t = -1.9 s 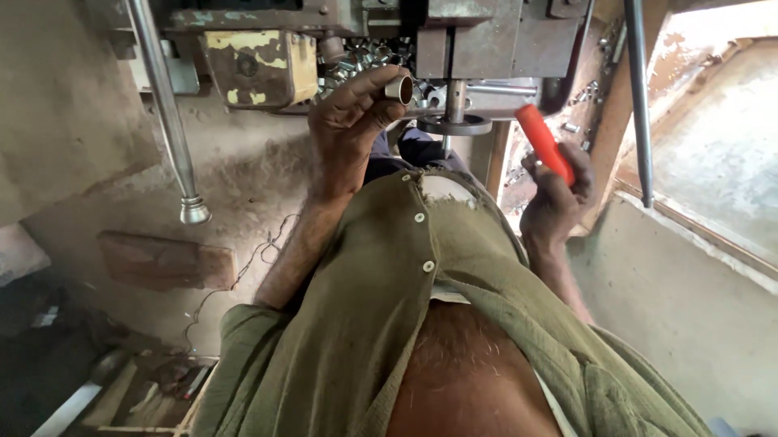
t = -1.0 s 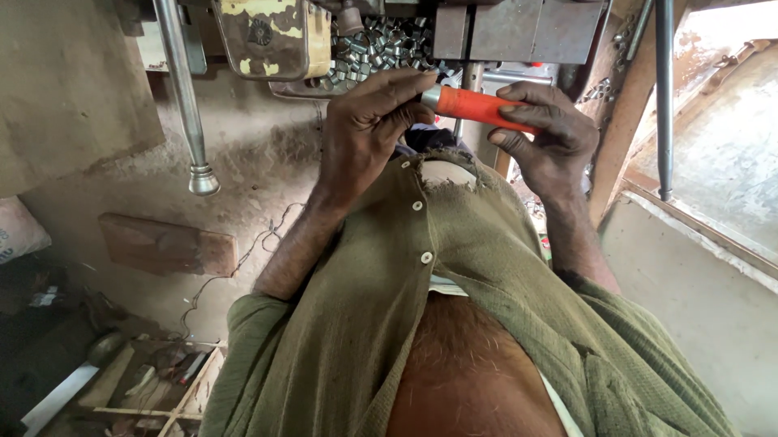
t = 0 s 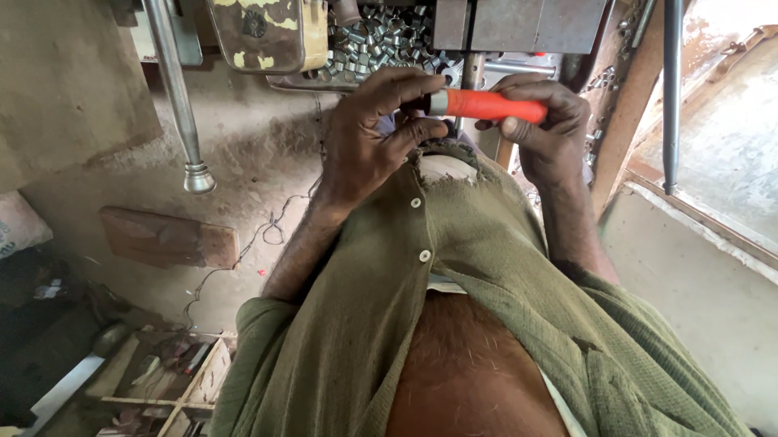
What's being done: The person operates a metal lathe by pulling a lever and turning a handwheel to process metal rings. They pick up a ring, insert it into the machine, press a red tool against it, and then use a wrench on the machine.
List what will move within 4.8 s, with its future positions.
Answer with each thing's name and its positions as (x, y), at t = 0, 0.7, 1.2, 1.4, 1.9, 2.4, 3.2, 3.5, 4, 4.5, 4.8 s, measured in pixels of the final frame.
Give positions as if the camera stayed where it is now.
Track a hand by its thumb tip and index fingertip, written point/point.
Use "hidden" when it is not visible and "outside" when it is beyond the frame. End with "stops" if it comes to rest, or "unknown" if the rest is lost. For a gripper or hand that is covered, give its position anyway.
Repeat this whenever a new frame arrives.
red cylindrical tool: (489, 107) (455, 114) (510, 84) (502, 98) (496, 108) (490, 117) (485, 125) (487, 122) (480, 127) (519, 136) (538, 128)
small metal ring: (438, 103) (430, 100) (426, 92) (432, 95) (432, 102) (428, 114) (429, 123) (433, 122) (428, 123) (391, 109) hidden
left hand: (443, 132)/(442, 85) (433, 126)/(436, 82) (438, 111)/(432, 62) (440, 114)/(434, 70) (442, 120)/(436, 84) (442, 135)/(439, 99) (443, 142)/(438, 94) (443, 143)/(437, 87) (437, 136)/(411, 69) (399, 115)/(395, 94) (398, 126)/(395, 120)
right hand: (502, 126)/(513, 96) (489, 123)/(459, 111) (530, 105)/(514, 84) (529, 122)/(526, 88) (504, 132)/(515, 102) (494, 138)/(505, 107) (481, 148)/(491, 116) (482, 145)/(495, 111) (477, 149)/(488, 118) (537, 131)/(529, 130) (540, 135)/(533, 137)

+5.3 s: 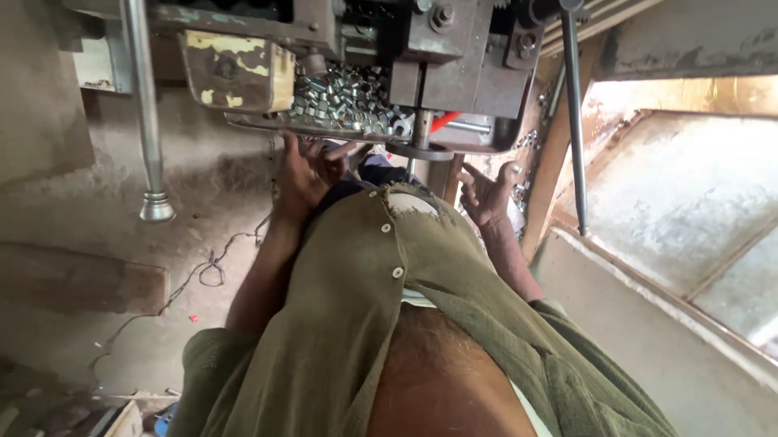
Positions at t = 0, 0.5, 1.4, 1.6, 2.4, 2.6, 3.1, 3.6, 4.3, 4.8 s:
long shiny lever with knob: (145, 107) (145, 107) (145, 107) (108, 52) (124, 48) (127, 69) (138, 96) (120, 71) (118, 72) (112, 71)
left hand: (280, 132)/(335, 136) (279, 194)/(271, 190) (95, 211)/(48, 169) (155, 187)/(108, 162) (178, 190)/(170, 187) (175, 194)/(161, 183) (174, 199)/(155, 183) (168, 192)/(148, 180) (161, 186)/(154, 181) (156, 189)/(142, 181)
right hand: (510, 161)/(463, 165) (462, 160)/(460, 158) (455, 5)/outside (448, 19)/outside outside outside/(431, 0) (500, 21)/(494, 21) (483, 83)/(489, 76) (478, 67)/(479, 65) (464, 33)/(481, 17)

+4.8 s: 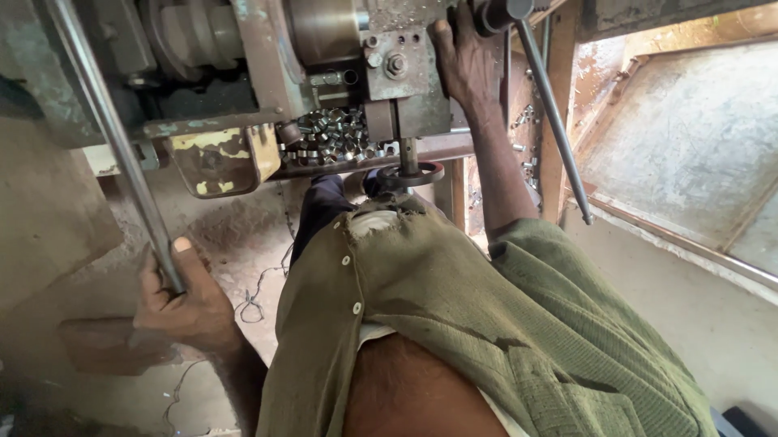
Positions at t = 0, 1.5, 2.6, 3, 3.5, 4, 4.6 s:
long shiny lever with knob: (118, 141) (118, 189) (189, 169) (197, 178) (161, 160) (81, 166) (65, 227)
short steel rod: (426, 150) (426, 150) (426, 150) (426, 150) (426, 150) (426, 150) (386, 169)
left hand: (180, 241)/(165, 235) (157, 248)/(125, 235) (244, 270)/(203, 232) (256, 262)/(241, 203) (225, 271)/(222, 213) (157, 251)/(117, 211) (113, 234)/(71, 224)
right hand: (447, 23)/(462, 0) (333, 109)/(324, 70) (341, 66)/(342, 45) (355, 182)/(372, 174) (396, 256)/(396, 252) (428, 173)/(427, 165) (425, 156)/(435, 135)

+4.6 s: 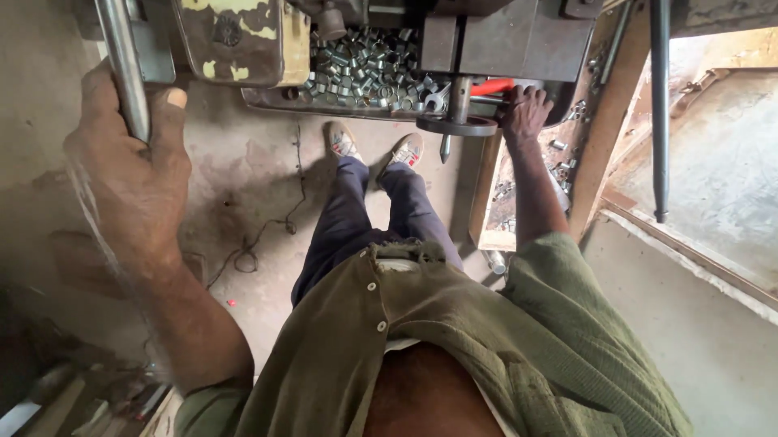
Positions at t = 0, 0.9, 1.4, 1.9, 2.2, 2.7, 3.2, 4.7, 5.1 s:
long shiny lever with knob: (124, 67) (77, 56) (54, 25) (37, 18) (58, 13) (78, 12) (76, 14) (158, 85) (156, 78)
short steel rod: (492, 100) (265, 113) hidden hidden hidden hidden hidden (123, 278) hidden
left hand: (181, 92)/(132, 66) (144, 117)/(94, 79) (135, 89)/(70, 58) (122, 92)/(60, 61) (133, 94)/(77, 60) (153, 100)/(92, 57) (158, 88)/(83, 44) (195, 98)/(163, 60) (203, 104)/(133, 41)
right hand: (495, 114)/(514, 92) (350, 143)/(364, 138) (337, 43)/(346, 50) (334, 36)/(343, 48) (376, 36)/(394, 39) (413, 47)/(418, 42) (359, 49)/(364, 35) (415, 140)/(389, 150) (398, 232)/(395, 232)

